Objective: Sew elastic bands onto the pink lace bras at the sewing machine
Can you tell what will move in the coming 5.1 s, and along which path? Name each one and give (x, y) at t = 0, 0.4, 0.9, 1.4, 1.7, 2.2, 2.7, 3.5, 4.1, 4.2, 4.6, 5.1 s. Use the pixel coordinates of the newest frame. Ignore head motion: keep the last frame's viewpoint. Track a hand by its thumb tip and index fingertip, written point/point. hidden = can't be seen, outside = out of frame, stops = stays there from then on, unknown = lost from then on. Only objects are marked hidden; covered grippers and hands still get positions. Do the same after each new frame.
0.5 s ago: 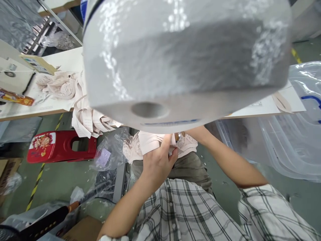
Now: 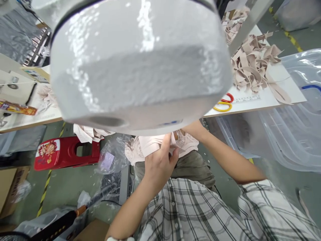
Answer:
pink lace bra piece: (160, 143) (160, 144) (166, 145) (196, 172) (180, 158) (176, 158) (175, 158) (179, 153) (168, 157) (168, 157) (168, 157) (164, 158)
red and yellow scissors: (224, 102) (224, 102) (224, 102) (224, 102) (224, 102) (224, 102) (224, 102) (224, 102) (220, 123) (218, 148) (187, 170) (190, 174)
left hand: (172, 147)/(167, 130) (171, 146)/(167, 131) (185, 159)/(165, 141) (184, 178)/(190, 165) (179, 153)/(176, 164) (173, 155)/(175, 160) (172, 156)/(174, 162) (170, 150)/(167, 160) (160, 151)/(162, 158) (160, 151)/(163, 159) (163, 152)/(167, 161) (155, 154)/(154, 161)

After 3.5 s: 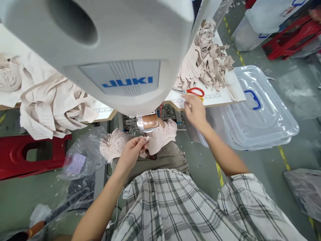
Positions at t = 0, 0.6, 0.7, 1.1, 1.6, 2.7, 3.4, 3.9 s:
pink lace bra piece: (158, 139) (147, 143) (147, 143) (147, 143) (143, 145) (142, 144) (164, 138) (146, 141)
red and yellow scissors: (193, 93) (195, 111) (194, 131) (170, 151) (176, 152) (187, 138) (196, 94) (196, 94)
left hand: (149, 137)/(146, 147) (139, 137)/(142, 145) (139, 137)/(142, 146) (142, 139)/(146, 148) (134, 141)/(134, 149) (132, 140)/(132, 149) (150, 146)/(148, 140) (164, 179)/(150, 139)
right hand: (182, 105)/(176, 102) (192, 114)/(194, 112) (189, 133)/(191, 128) (168, 155)/(164, 146) (172, 157)/(166, 149) (174, 141)/(172, 135) (169, 124)/(174, 128) (157, 129)/(157, 131)

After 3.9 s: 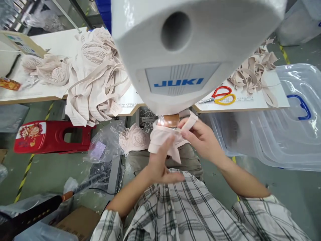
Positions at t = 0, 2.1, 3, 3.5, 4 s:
pink lace bra piece: (168, 139) (161, 127) (164, 126) (175, 126) (205, 145)
left hand: (183, 180)/(172, 138) (165, 136)/(166, 120) (171, 137)/(173, 121) (175, 143)/(163, 118) (191, 170)/(196, 155)
right hand: (180, 129)/(180, 132) (173, 99)/(172, 100) (182, 119)/(182, 119) (181, 125)/(183, 122) (202, 143)/(201, 150)

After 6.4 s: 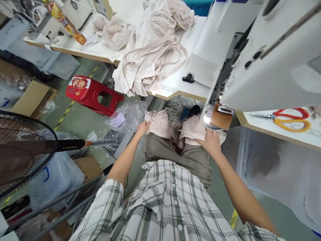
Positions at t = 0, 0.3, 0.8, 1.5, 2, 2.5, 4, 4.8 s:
pink lace bra piece: (159, 124) (165, 139) (251, 171) (238, 161) (232, 160) (232, 164) (216, 148) (215, 140)
pink elastic band: hidden hidden hidden hidden outside (295, 83) (224, 119) hidden
left hand: (152, 119)/(150, 116) (176, 143)/(171, 149) (229, 139)/(222, 146) (238, 152)/(221, 157) (232, 149)/(235, 145) (235, 151)/(239, 154) (221, 126)/(227, 127) (226, 117)/(230, 122)
right hand: (196, 139)/(204, 129) (180, 152)/(181, 142) (267, 168)/(261, 171) (307, 83)/(317, 87) (313, 85)/(316, 92) (287, 88)/(292, 89) (234, 99)/(238, 101) unknown

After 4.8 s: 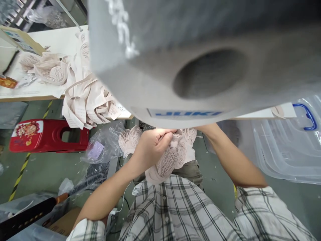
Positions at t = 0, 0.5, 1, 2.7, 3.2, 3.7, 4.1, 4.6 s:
pink lace bra piece: (170, 157) (169, 156) (171, 154) (169, 141) (171, 140) (167, 140) (169, 145) (173, 144)
left hand: (170, 133)/(177, 133) (171, 132)/(177, 138) (167, 137)/(173, 134) (182, 147)/(179, 131) (180, 144)/(179, 131) (155, 134)/(155, 126) (160, 128)/(156, 133) (165, 128)/(160, 128)

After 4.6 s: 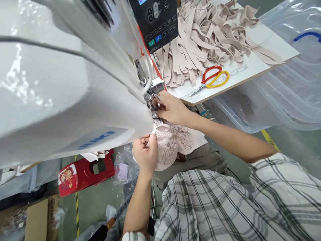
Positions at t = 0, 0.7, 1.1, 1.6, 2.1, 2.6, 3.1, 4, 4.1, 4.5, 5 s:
pink lace bra piece: (166, 146) (212, 176) (190, 155) (175, 156) (174, 166) (173, 165) (175, 175) (173, 171) (173, 169) (173, 164) (171, 163)
pink elastic band: (158, 123) (176, 137) (214, 127) (209, 148) (176, 162) (174, 161) (168, 167) (171, 160) (172, 158) (174, 149) (175, 152)
left hand: (152, 135)/(148, 136) (194, 162)/(202, 163) (169, 163)/(165, 169) (148, 153)/(149, 149) (168, 164)/(169, 164) (166, 166)/(171, 160) (166, 168)/(170, 166) (165, 156)/(168, 159) (166, 157)/(169, 157) (165, 159)/(169, 158) (166, 155)/(169, 154)
right hand: (157, 111)/(155, 110) (165, 123)/(170, 122) (217, 99)/(229, 105) (206, 114)/(217, 115) (172, 164)/(173, 161) (171, 164)/(176, 164) (172, 175)/(171, 180) (170, 163)/(169, 165) (171, 160)/(170, 162) (170, 149)/(173, 152) (172, 155)/(172, 159)

